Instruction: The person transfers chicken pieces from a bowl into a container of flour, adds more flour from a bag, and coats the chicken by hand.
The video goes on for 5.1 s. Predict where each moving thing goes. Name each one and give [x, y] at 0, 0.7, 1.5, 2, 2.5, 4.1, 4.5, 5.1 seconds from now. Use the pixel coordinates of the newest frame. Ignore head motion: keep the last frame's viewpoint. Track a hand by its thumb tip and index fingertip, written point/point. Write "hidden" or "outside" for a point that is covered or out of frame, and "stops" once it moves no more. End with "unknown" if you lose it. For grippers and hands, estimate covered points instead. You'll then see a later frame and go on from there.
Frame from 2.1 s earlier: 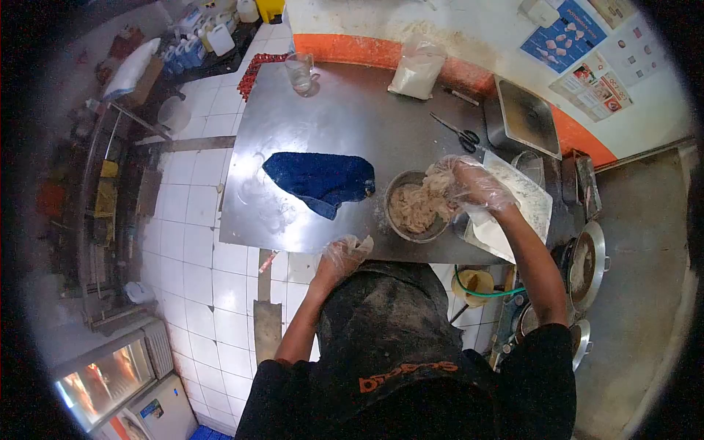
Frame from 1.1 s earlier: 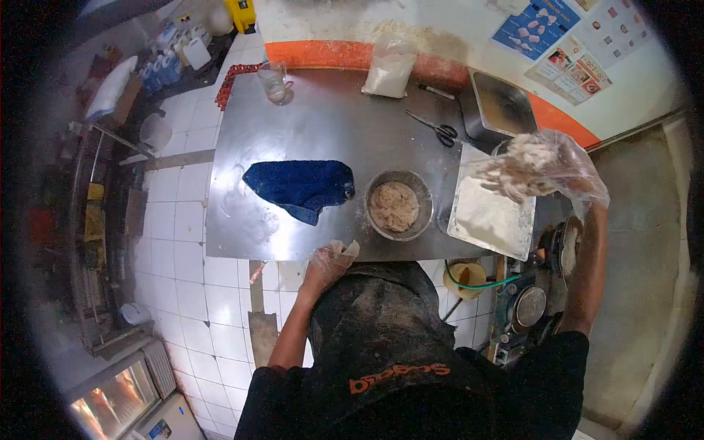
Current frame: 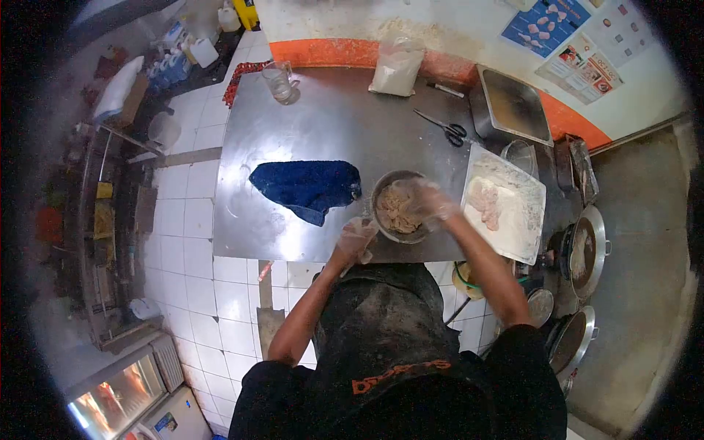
handful of raw chicken pieces: [396, 208] [409, 207] [420, 194] [416, 192] [408, 179] [483, 206] stops
left hand: [367, 233]/[373, 222] [359, 231]/[362, 221] [362, 235]/[362, 226] [358, 249]/[361, 237] [348, 252]/[351, 244] [359, 241]/[354, 236] [372, 241]/[369, 228] [383, 239]/[381, 220]
right hand: [411, 207]/[410, 182] [417, 210]/[415, 183] [427, 196]/[429, 166] [434, 193]/[428, 164] [431, 184]/[423, 160] [564, 186]/[560, 164] [458, 179]/[451, 175] [386, 222]/[386, 206]

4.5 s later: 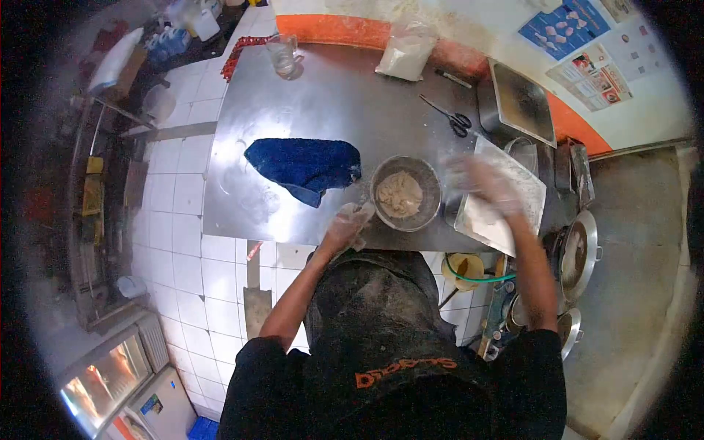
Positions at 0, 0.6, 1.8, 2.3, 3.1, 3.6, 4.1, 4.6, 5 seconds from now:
handful of raw chicken pieces: [398, 194] [398, 203] [452, 171] [454, 165] [465, 146] [541, 183] [485, 197] stops
left hand: [369, 226]/[367, 212] [379, 225]/[379, 205] [362, 241]/[366, 219] [366, 242]/[367, 222] [363, 243]/[368, 226] [367, 233]/[369, 220] [361, 239]/[367, 219] [387, 227]/[387, 213] [388, 211]/[392, 213]
right hand: [464, 170]/[456, 165] [383, 208]/[385, 191] [456, 171]/[451, 148] [449, 162]/[447, 151] [462, 169]/[453, 133] [546, 195]/[543, 160] [550, 211]/[547, 174] [398, 200]/[397, 179] [398, 216]/[392, 199]

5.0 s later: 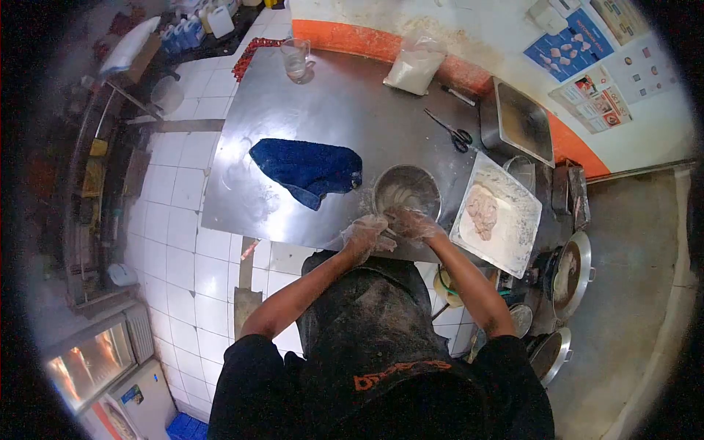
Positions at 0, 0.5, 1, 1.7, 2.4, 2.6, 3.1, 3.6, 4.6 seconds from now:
handful of raw chicken pieces: [398, 211] [397, 209] [396, 215] [415, 201] [436, 184] [468, 190] [482, 209] stops
left hand: [386, 219]/[389, 222] [384, 223]/[389, 224] [388, 227]/[392, 227] [378, 251]/[387, 242] [364, 249]/[374, 236] [362, 248]/[370, 235] [360, 246]/[368, 233] [358, 244]/[365, 231] [355, 235]/[360, 231]
right hand: [394, 225]/[390, 208] [391, 219]/[391, 200] [395, 219]/[392, 207] [416, 201]/[411, 191] [437, 200]/[430, 173] [471, 205]/[467, 178] [544, 218]/[543, 194] [422, 204]/[421, 187] [532, 191]/[536, 181]

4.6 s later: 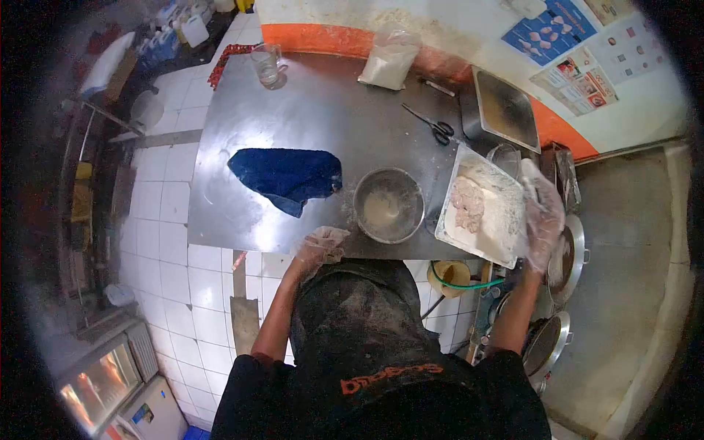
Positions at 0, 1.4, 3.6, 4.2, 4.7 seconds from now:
pile of chicken pieces: [469, 205] [469, 205] [460, 210] [449, 214] [452, 218]
left hand: [339, 239]/[344, 235] [497, 238]/[491, 232] [445, 214]/[438, 214] [444, 246]/[442, 246] [454, 204]/[451, 202]
right hand: [517, 183]/[520, 172] [487, 212]/[487, 195] [474, 217]/[477, 205] [452, 256]/[449, 247] [463, 221]/[468, 201]

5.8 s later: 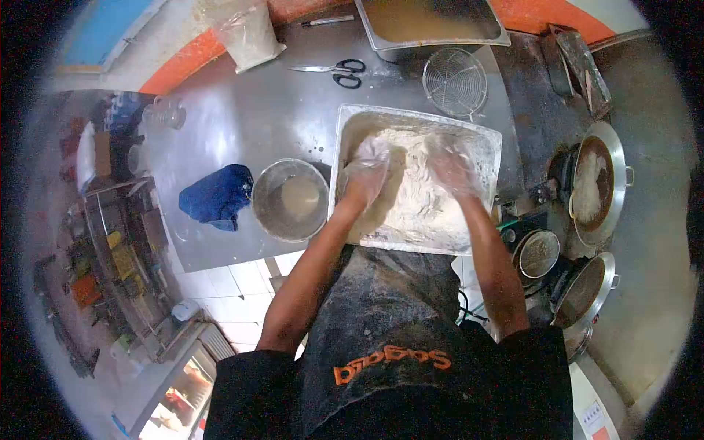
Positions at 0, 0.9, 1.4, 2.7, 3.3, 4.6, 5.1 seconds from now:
pile of chicken pieces: [409, 176] [408, 174] [411, 167] [411, 171] [406, 155] [415, 169] [410, 169]
left hand: [380, 160]/[383, 142] [388, 179]/[387, 165] [386, 156]/[383, 140] [383, 170]/[385, 157] [383, 185]/[386, 175] [393, 170]/[390, 157] [387, 161]/[385, 159]
right hand: [428, 162]/[423, 143] [430, 191]/[441, 164] [427, 152]/[442, 139] [443, 165]/[442, 150] [431, 193]/[428, 180] [436, 164]/[439, 155] [428, 174]/[433, 167]

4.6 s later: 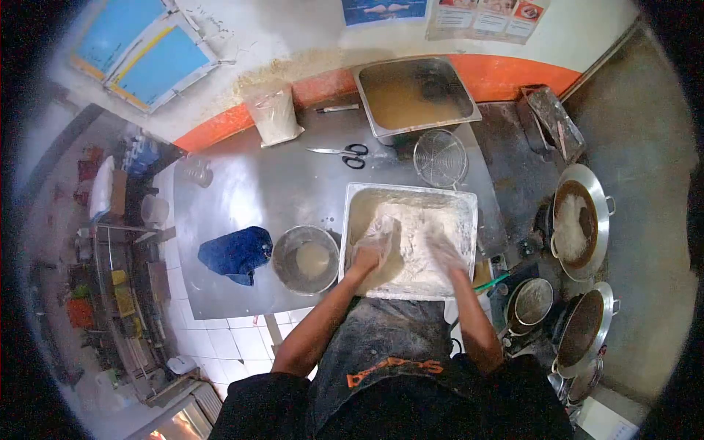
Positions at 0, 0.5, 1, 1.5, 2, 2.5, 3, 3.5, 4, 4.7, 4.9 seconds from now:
left hand: [392, 236]/[389, 226] [386, 231]/[385, 230] [392, 239]/[395, 235] [394, 237]/[391, 228] [389, 225]/[389, 220] [394, 237]/[394, 227] [394, 225]/[399, 218] [388, 244]/[396, 249] [394, 227]/[394, 225] [385, 237]/[382, 238] [380, 238]/[376, 233]
right hand: [427, 229]/[430, 222] [421, 239]/[426, 234] [413, 239]/[418, 232] [420, 237]/[421, 228] [412, 220]/[407, 208] [411, 237]/[413, 227] [419, 226]/[416, 220] [425, 255]/[425, 242] [423, 230]/[430, 215] [425, 234]/[435, 224] [440, 245]/[452, 226]

